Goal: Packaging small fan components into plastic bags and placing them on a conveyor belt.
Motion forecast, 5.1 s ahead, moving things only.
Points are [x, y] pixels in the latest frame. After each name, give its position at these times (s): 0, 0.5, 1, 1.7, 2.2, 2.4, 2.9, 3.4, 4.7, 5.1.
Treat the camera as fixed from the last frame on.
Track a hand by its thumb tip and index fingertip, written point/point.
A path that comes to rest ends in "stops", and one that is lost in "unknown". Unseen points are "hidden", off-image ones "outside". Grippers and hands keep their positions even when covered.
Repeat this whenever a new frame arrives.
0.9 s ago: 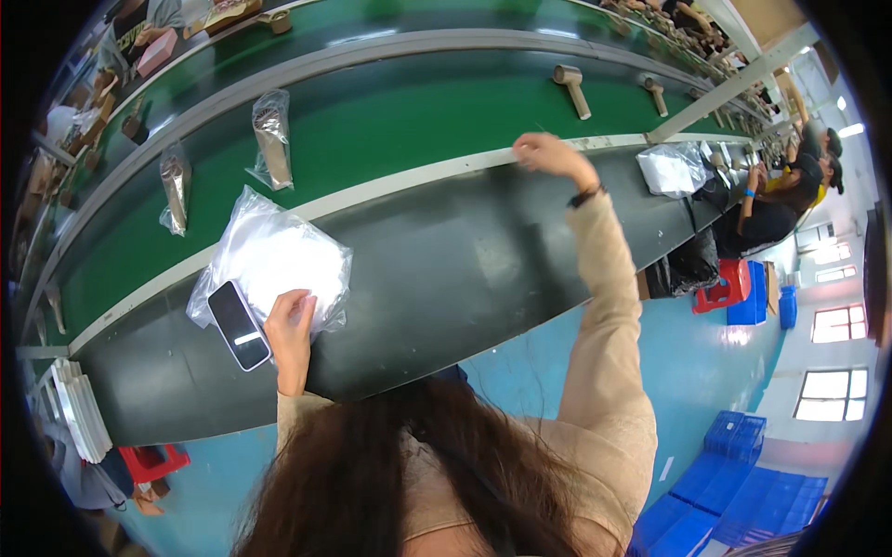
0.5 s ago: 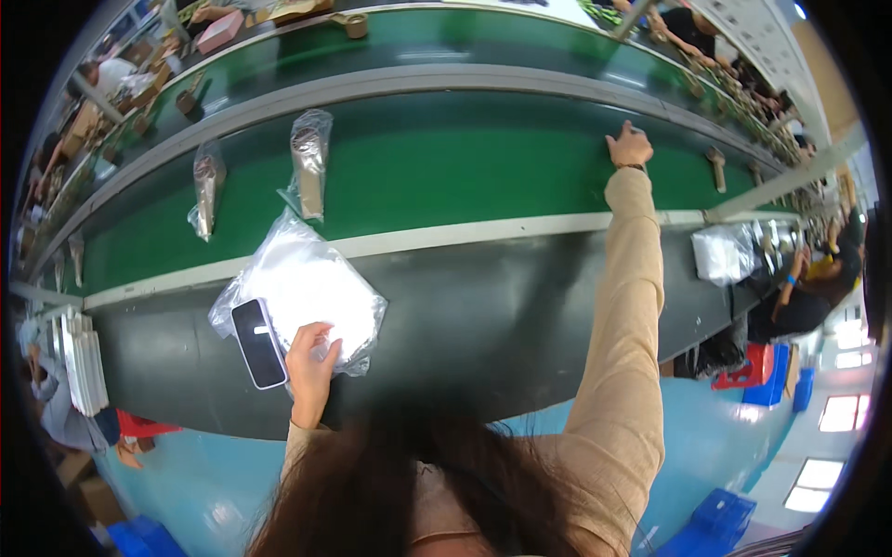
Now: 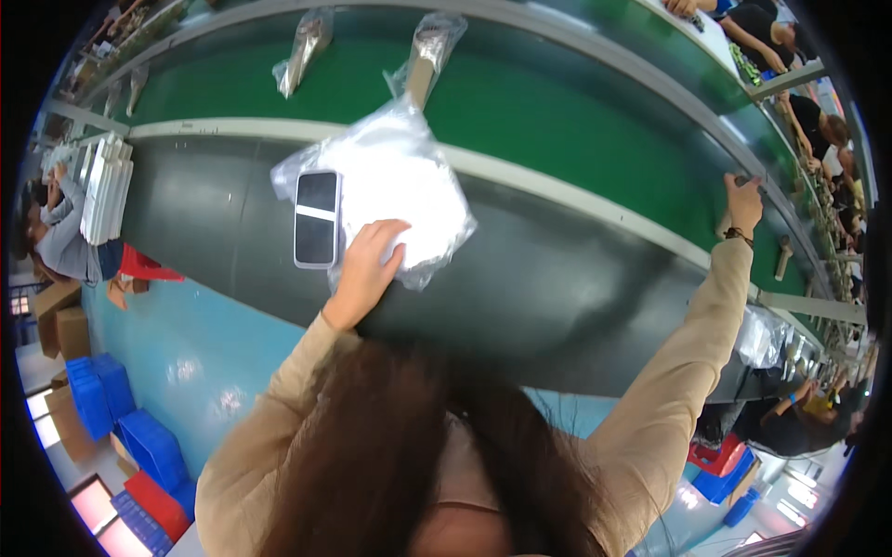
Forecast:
beige handheld fan body: [736, 198] [464, 325] [360, 297] [345, 253] [314, 310] [293, 295] [553, 102] [517, 88] stops
clear plastic bag: hidden hidden [329, 283] [359, 263] [339, 300] [312, 287] [548, 109] [516, 92] stops
left hand: [400, 247]/[405, 227] [405, 251]/[421, 216] [401, 249]/[427, 200] [371, 167]/[400, 139] [408, 195]/[431, 167] [426, 162]/[434, 124] [418, 260]/[418, 246] [410, 230]/[411, 224] [387, 233]/[389, 227] [387, 220]/[386, 217]
right hand: [726, 177]/[747, 183] [527, 305]/[568, 260] [431, 270]/[459, 222] [437, 220]/[448, 191] [448, 234]/[451, 235] [483, 158]/[476, 159] [606, 51]/[607, 55] [608, 103]/[596, 95] outside unknown

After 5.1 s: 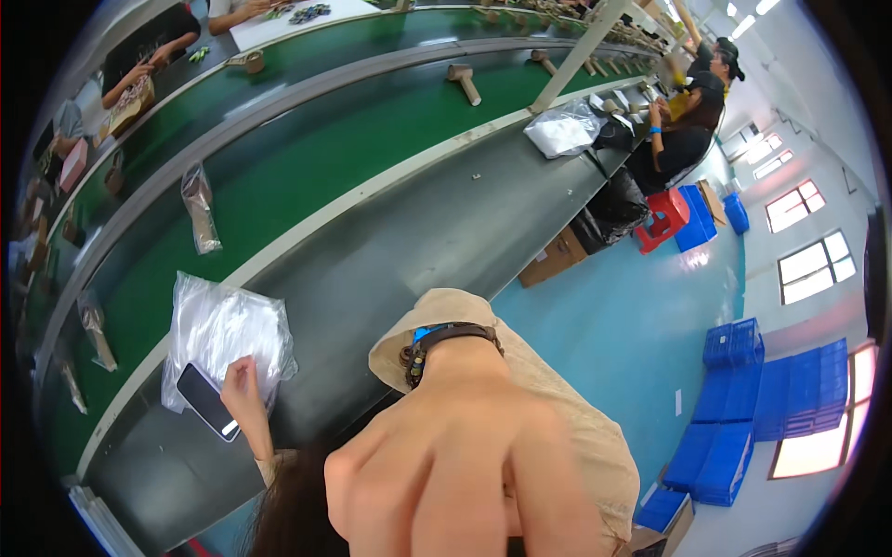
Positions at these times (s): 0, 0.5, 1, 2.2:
left hand: [251, 363]/[250, 362] [245, 371]/[242, 367] [254, 361]/[251, 356] [258, 389]/[247, 375]
right hand: outside [417, 462]/[422, 495] [389, 310]/[391, 297] [420, 94]/[432, 78]

